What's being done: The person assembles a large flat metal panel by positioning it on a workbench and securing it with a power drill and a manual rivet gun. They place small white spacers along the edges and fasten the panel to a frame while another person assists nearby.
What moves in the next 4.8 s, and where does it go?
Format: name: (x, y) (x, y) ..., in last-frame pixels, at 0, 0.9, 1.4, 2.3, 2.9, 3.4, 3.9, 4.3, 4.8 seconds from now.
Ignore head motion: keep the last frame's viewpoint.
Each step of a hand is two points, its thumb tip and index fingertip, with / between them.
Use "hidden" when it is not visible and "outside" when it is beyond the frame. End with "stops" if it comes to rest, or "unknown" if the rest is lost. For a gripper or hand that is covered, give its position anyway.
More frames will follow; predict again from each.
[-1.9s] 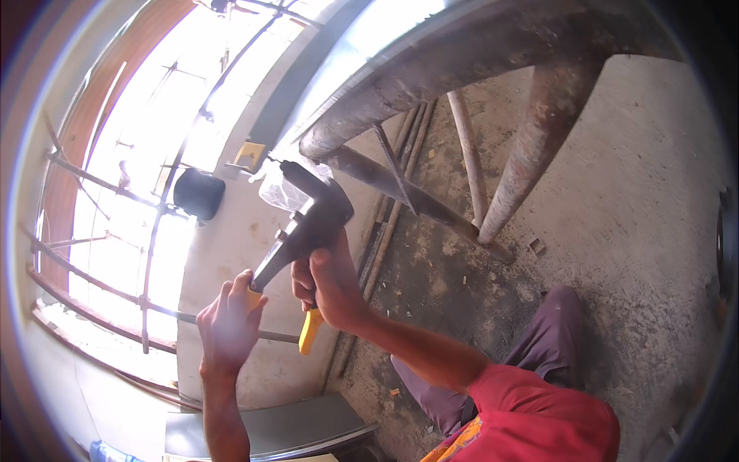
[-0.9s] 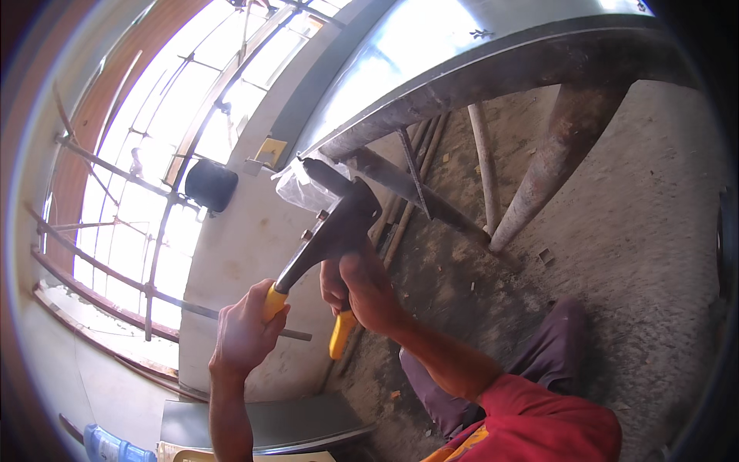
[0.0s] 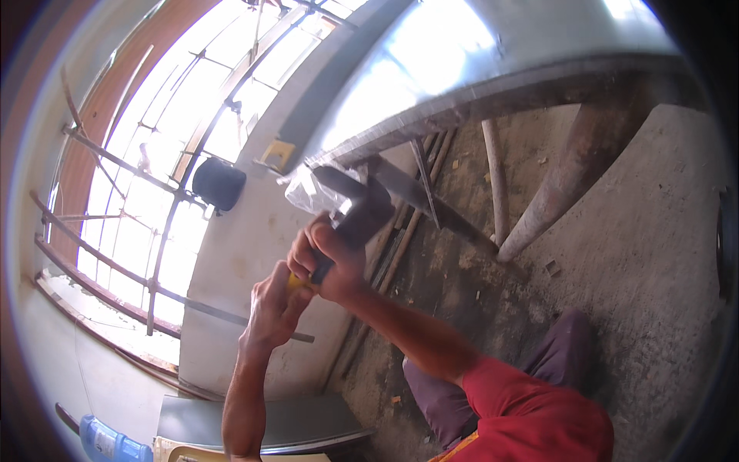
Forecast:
black hand rivet gun with yellow handles: (346, 229) (328, 239) (352, 236) (527, 368) outside outside hidden hidden hidden
left hand: (314, 288)/(297, 278) (274, 284)/(257, 281) (307, 291)/(298, 287) (486, 360)/(480, 364) outside/(421, 455) (445, 19)/(445, 20) outside unknown
right hand: (319, 231)/(315, 242) (319, 273)/(310, 255) (347, 257)/(315, 234) (523, 371)/(523, 382) outside unknown

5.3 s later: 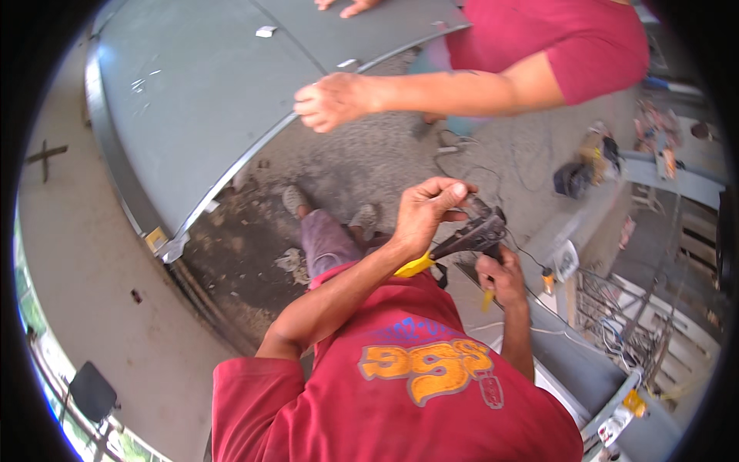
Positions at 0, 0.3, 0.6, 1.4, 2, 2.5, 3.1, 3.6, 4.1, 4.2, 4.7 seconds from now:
black hand rivet gun with yellow handles: (464, 239) (436, 223) (401, 211) (398, 209) (326, 173) (309, 117) (289, 123) (285, 130) (291, 128) (292, 132) (289, 122)
small silver blind rivet: (468, 195) (426, 169) (397, 151) (402, 164) (348, 120) (296, 85) hidden hidden hidden hidden hidden
left hand: (462, 189)/(465, 190) (421, 167)/(428, 170) (387, 147)/(397, 151) (305, 130)/(315, 109) (296, 117)/(300, 101) (301, 93)/(307, 77) (301, 79)/(310, 61) (301, 82)/(309, 62) (305, 80)/(313, 60) (305, 80)/(314, 60) (306, 87)/(313, 66)
right hand: (482, 257)/(477, 258) (463, 236)/(432, 236) (406, 222)/(390, 212) (394, 208)/(392, 207) (331, 157)/(325, 149) (303, 129)/(296, 114) (290, 142)/(283, 118) (284, 153)/(282, 124) (288, 150)/(291, 116) (289, 146)/(294, 115) (282, 144)/(275, 123)

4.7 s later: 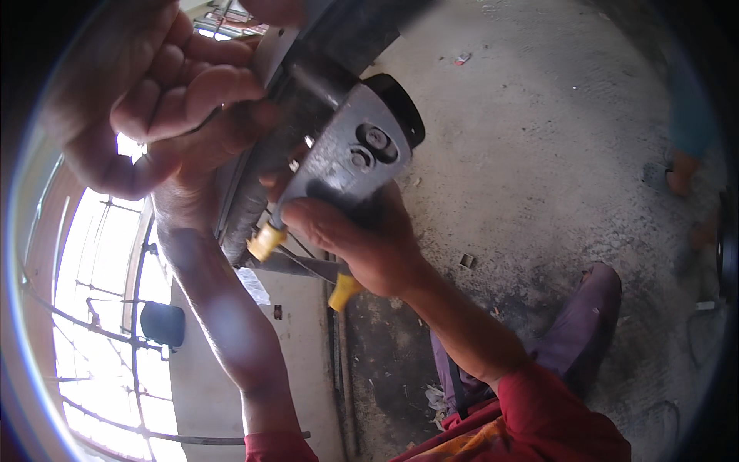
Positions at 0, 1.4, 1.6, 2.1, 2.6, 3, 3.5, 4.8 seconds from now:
black hand rivet gun with yellow handles: (337, 162) (360, 167) (381, 147) (326, 174) (348, 152) (372, 149) (431, 221) hidden
left hand: (192, 35)/outside (301, 218)/(283, 202) (310, 210)/(290, 201) (280, 213)/(272, 197) (295, 216)/(282, 205) (294, 216)/(278, 210) (389, 304)/(383, 296) (316, 37)/(321, 34)
right hand: (289, 214)/(288, 158) (331, 215)/(329, 211) (430, 232)/(408, 247) (301, 255)/(276, 152) (299, 155)/(287, 171) (399, 243)/(372, 206) (413, 238)/(399, 245) unknown

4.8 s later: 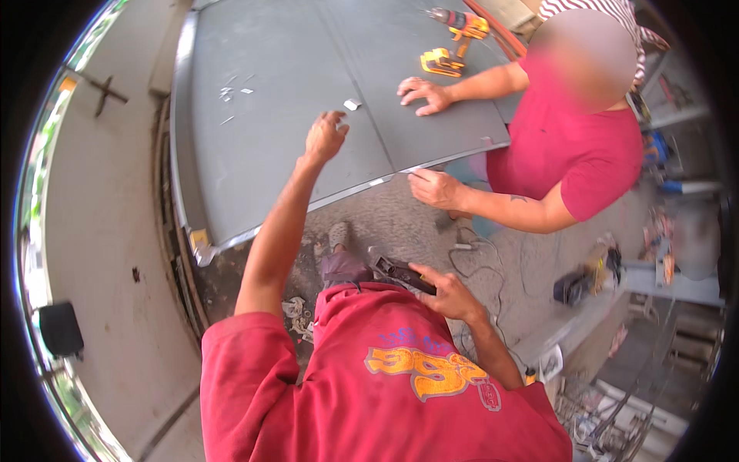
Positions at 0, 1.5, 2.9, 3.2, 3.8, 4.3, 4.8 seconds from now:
black hand rivet gun with yellow handles: (404, 275) (425, 207) (471, 254) (452, 247) (406, 219) (393, 186) (389, 184)
small silver blind rivet: hidden (342, 120) (463, 205) (424, 213) (401, 188) (408, 161) hidden
left hand: (346, 126)/(342, 117) (331, 117)/(336, 116) (453, 199)/(459, 204) (420, 210)/(424, 212) (384, 179)/(400, 167) (398, 161)/(399, 147) (398, 160)/(402, 145)
right hand: (420, 298)/(414, 266) (423, 218)/(441, 203) (480, 260)/(472, 279) (466, 254)/(444, 248) (399, 227)/(400, 213) (386, 202)/(388, 183) (384, 198)/(387, 178)

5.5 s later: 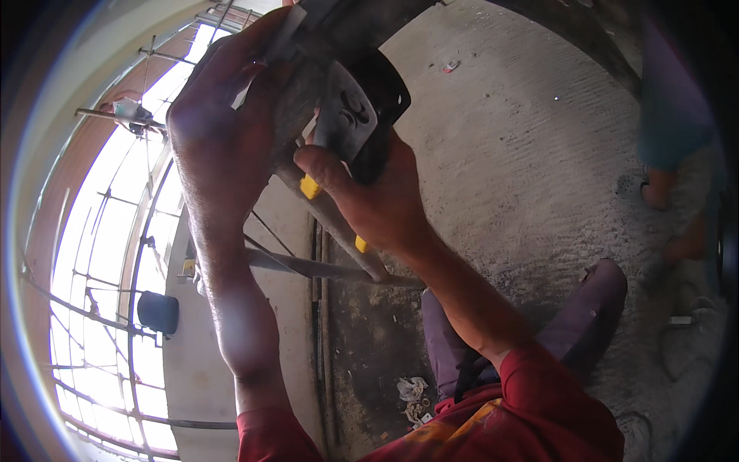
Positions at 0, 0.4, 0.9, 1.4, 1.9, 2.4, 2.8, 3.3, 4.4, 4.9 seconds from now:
black hand rivet gun with yellow handles: (346, 127) (359, 133) (351, 131) (342, 144) (325, 141) (324, 127) (333, 146) (379, 189) (649, 437) hidden
left hand: (273, 76)/(276, 29) (288, 66)/(302, 18) (290, 196)/(287, 181) (266, 205)/(252, 205) (241, 209)/(252, 206) (262, 191)/(262, 185) (244, 207)/(246, 209) (306, 270)/(312, 244) (203, 287)/(214, 283) (275, 117)/(281, 114)
right hand: (300, 166)/(319, 114) (298, 139)/(313, 119) (282, 126)/(296, 134) (377, 195)/(357, 209) (258, 198)/(273, 141) (277, 158)/(283, 159) (359, 230)/(356, 234) (365, 199)/(371, 190) (637, 460)/(647, 425) unknown

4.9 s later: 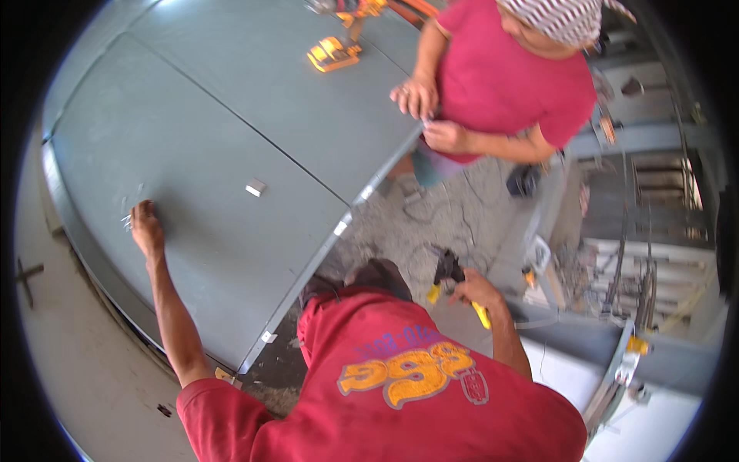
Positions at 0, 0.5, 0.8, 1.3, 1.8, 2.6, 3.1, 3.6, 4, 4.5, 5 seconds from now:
black hand rivet gun with yellow handles: (448, 277) (450, 274) (474, 281) (506, 285) (497, 284) (460, 214) (467, 197) (432, 210) (421, 199) (384, 188) (392, 204)
small silver blind rivet: hidden (420, 226) (470, 244) (514, 254) (503, 256) (435, 187) (415, 187) (399, 188) (388, 189) (366, 175) hidden
left hand: (149, 205)/(149, 200) (407, 216)/(414, 215) (461, 236)/(464, 234) (514, 253)/(513, 251) (500, 253)/(500, 256) (433, 186)/(435, 189) (445, 214)/(444, 221) (426, 233)/(419, 240) (378, 191)/(383, 189) (359, 174)/(363, 171) (368, 201)/(366, 190)
right hand: (457, 291)/(447, 278) (464, 302)/(444, 277) (482, 311)/(460, 277) (513, 308)/(493, 283) (512, 297)/(494, 285) (463, 217)/(455, 226) (465, 183)/(471, 189) (429, 194)/(434, 200) (420, 182)/(421, 189) (389, 175)/(383, 181) (401, 199)/(383, 199)

